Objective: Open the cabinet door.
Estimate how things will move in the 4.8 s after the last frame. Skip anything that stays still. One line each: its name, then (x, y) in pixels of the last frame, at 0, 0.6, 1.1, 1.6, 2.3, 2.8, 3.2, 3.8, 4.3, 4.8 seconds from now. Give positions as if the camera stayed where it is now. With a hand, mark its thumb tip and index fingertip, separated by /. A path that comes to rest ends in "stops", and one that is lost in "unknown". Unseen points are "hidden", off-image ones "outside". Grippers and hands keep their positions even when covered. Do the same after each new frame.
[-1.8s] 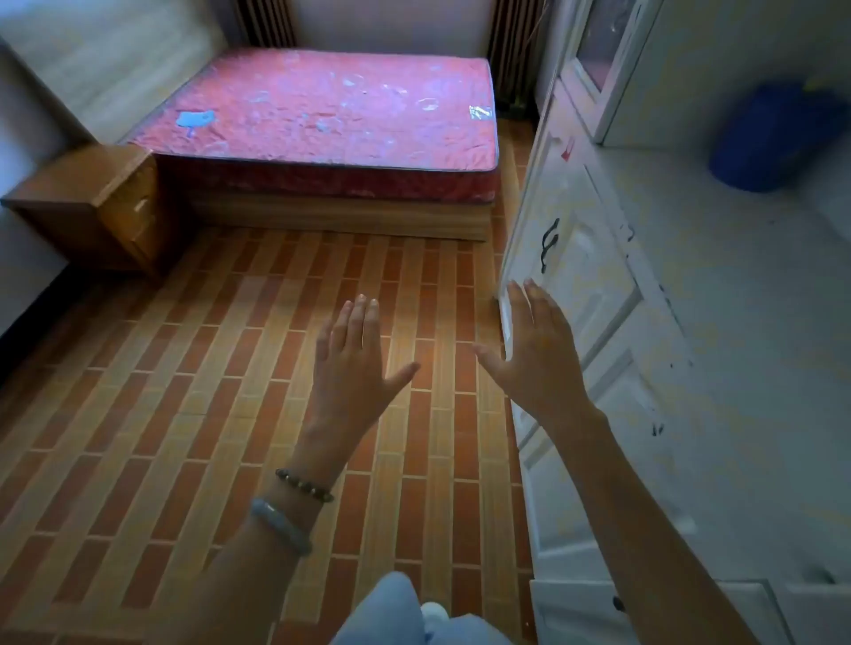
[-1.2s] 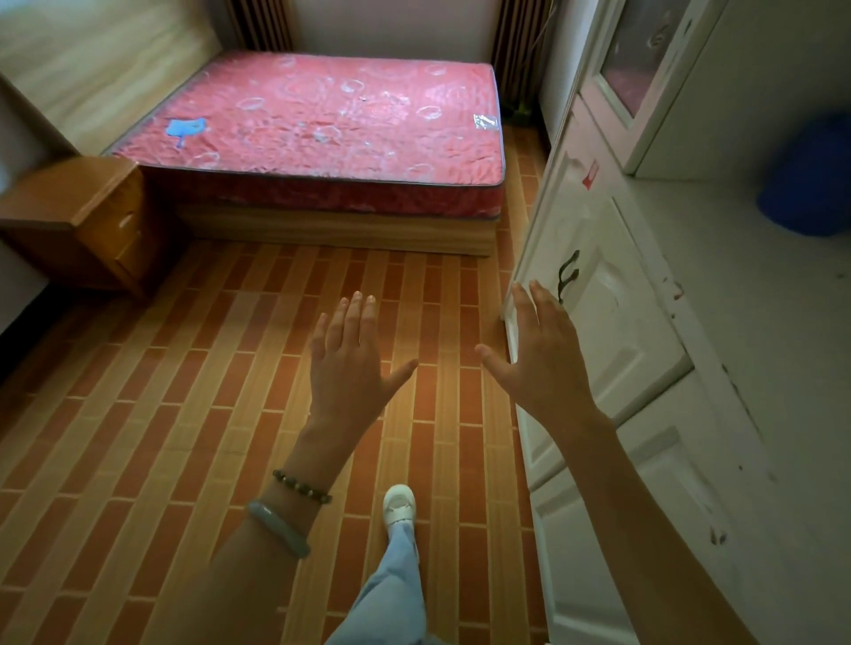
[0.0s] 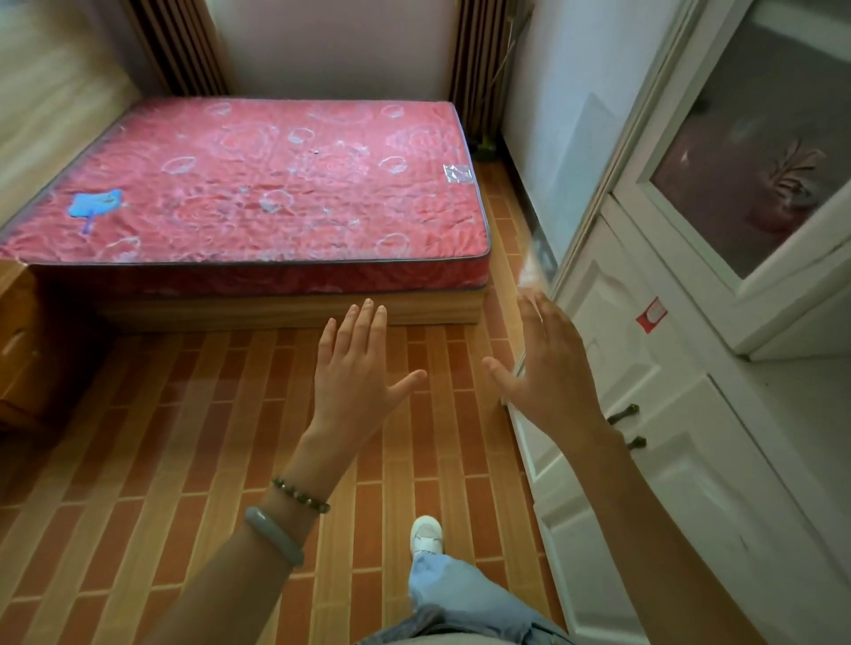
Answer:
white glass-paned cabinet door: (755, 133) (755, 133) (755, 133) (755, 133) (755, 133) (755, 133) (755, 133) outside outside outside
left hand: (421, 373)/(376, 313) (455, 267)/(432, 223) (471, 238)/(477, 194) (510, 250)/(539, 214) (607, 206)/(658, 138) outside outside unknown
right hand: (483, 359)/(521, 297) (503, 275)/(543, 231) (504, 235)/(553, 210) (526, 256)/(586, 246) (623, 224)/(737, 186) outside unknown

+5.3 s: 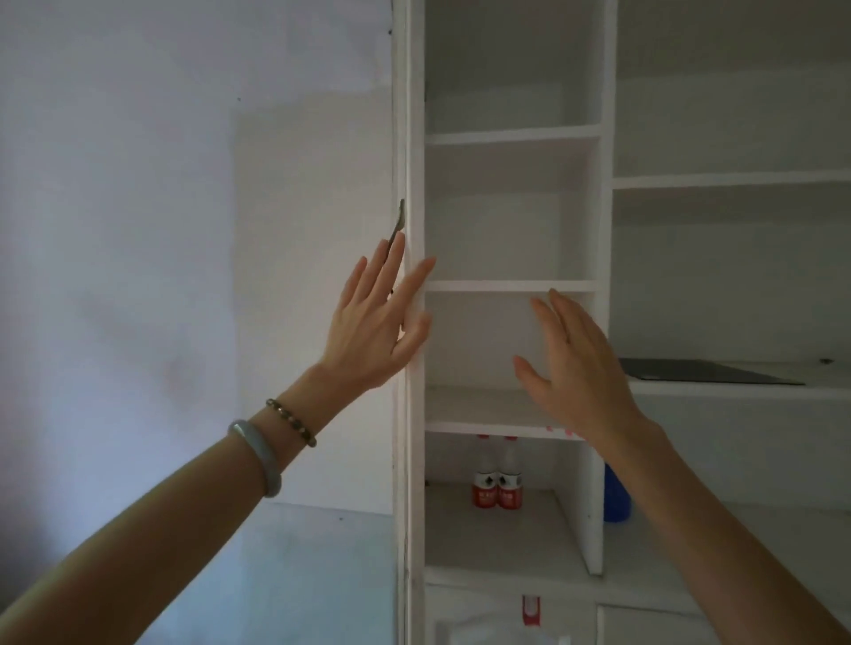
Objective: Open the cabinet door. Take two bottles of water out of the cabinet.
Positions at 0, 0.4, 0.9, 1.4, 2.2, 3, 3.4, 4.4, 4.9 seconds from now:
white glass-paned cabinet door: (414, 273) (395, 269) (442, 458) stops
red-capped water bottle: (485, 479) (485, 479) (485, 479) (485, 479) (485, 479) (485, 476) (486, 484) (494, 547) outside
red-capped water bottle: (511, 480) (511, 480) (511, 480) (511, 480) (511, 480) (510, 475) (519, 479) (527, 530) outside
left hand: (426, 305)/(425, 253) (387, 324)/(373, 259) (485, 384)/(452, 316) (535, 490)/(491, 454) (501, 509)/(471, 479) (498, 492)/(479, 479) (500, 506)/(479, 494) (521, 579)/(485, 575) outside
right hand: (518, 357)/(538, 299) (450, 361)/(468, 302) (480, 378)/(505, 321) (564, 488)/(577, 455) (519, 508)/(528, 477) (499, 497)/(511, 480) (509, 502)/(519, 485) (526, 579)/(522, 539) outside

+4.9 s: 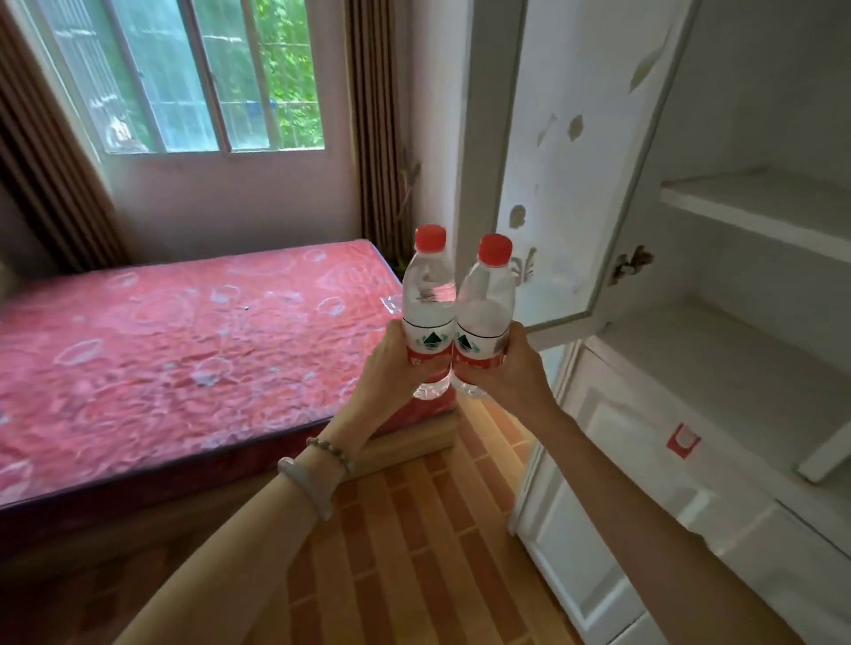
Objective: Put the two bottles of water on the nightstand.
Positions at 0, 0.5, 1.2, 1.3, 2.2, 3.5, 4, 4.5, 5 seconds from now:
red-capped water bottle: (428, 315) (66, 403) outside outside outside outside outside outside outside
red-capped water bottle: (484, 319) (160, 387) outside outside outside outside outside outside outside
left hand: (449, 359)/(417, 329) (114, 450)/(66, 424) outside outside outside outside outside outside outside
right hand: (453, 363)/(488, 328) (136, 454)/(185, 398) outside outside outside outside outside outside outside

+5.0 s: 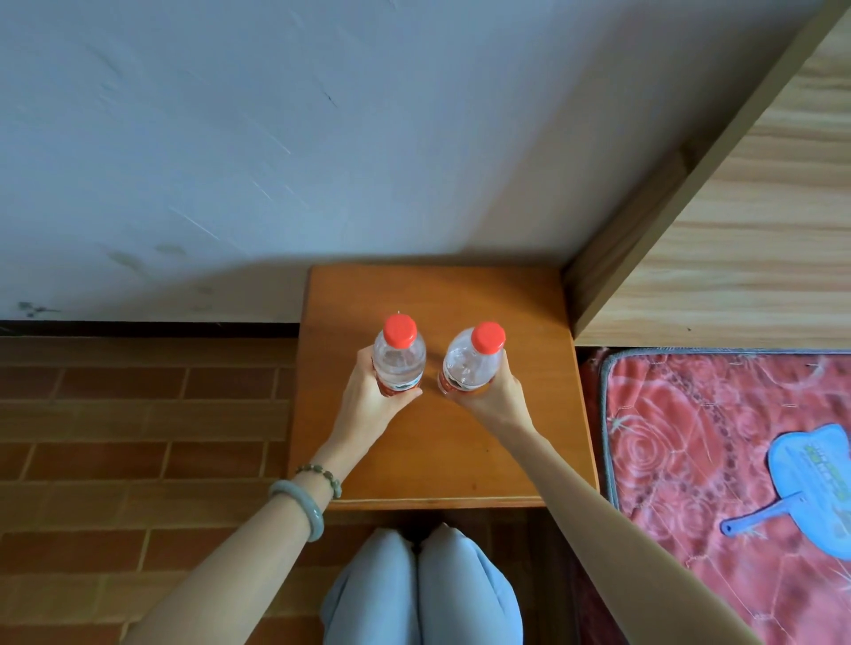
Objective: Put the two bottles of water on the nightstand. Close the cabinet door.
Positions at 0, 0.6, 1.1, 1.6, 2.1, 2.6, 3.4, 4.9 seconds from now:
left hand: (423, 392)/(390, 349) (410, 342)/(321, 210) unknown
right hand: (441, 392)/(476, 347) (541, 372)/(594, 227) unknown

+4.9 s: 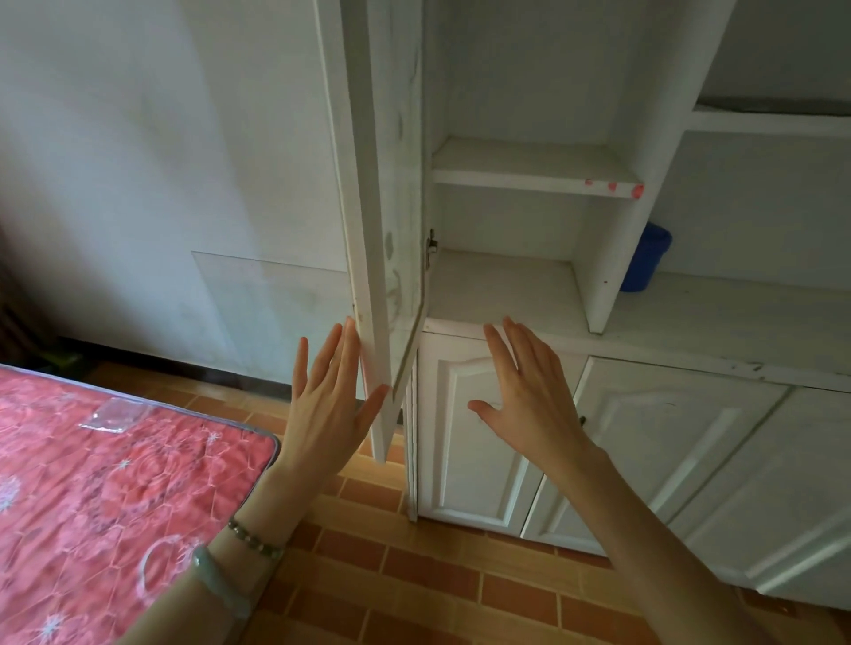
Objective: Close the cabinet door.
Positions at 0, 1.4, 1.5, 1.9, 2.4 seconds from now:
white glass-paned cabinet door: (390, 173) (528, 124) (526, 126) (526, 131) (525, 135)
left hand: (390, 382)/(355, 323) (622, 307)/(626, 258) (621, 304)/(626, 254) (620, 291)/(624, 242) (613, 293)/(619, 238)
right hand: (469, 411)/(491, 332) (645, 335)/(679, 273) (643, 326)/(677, 265) (641, 307)/(671, 250) (633, 312)/(659, 256)

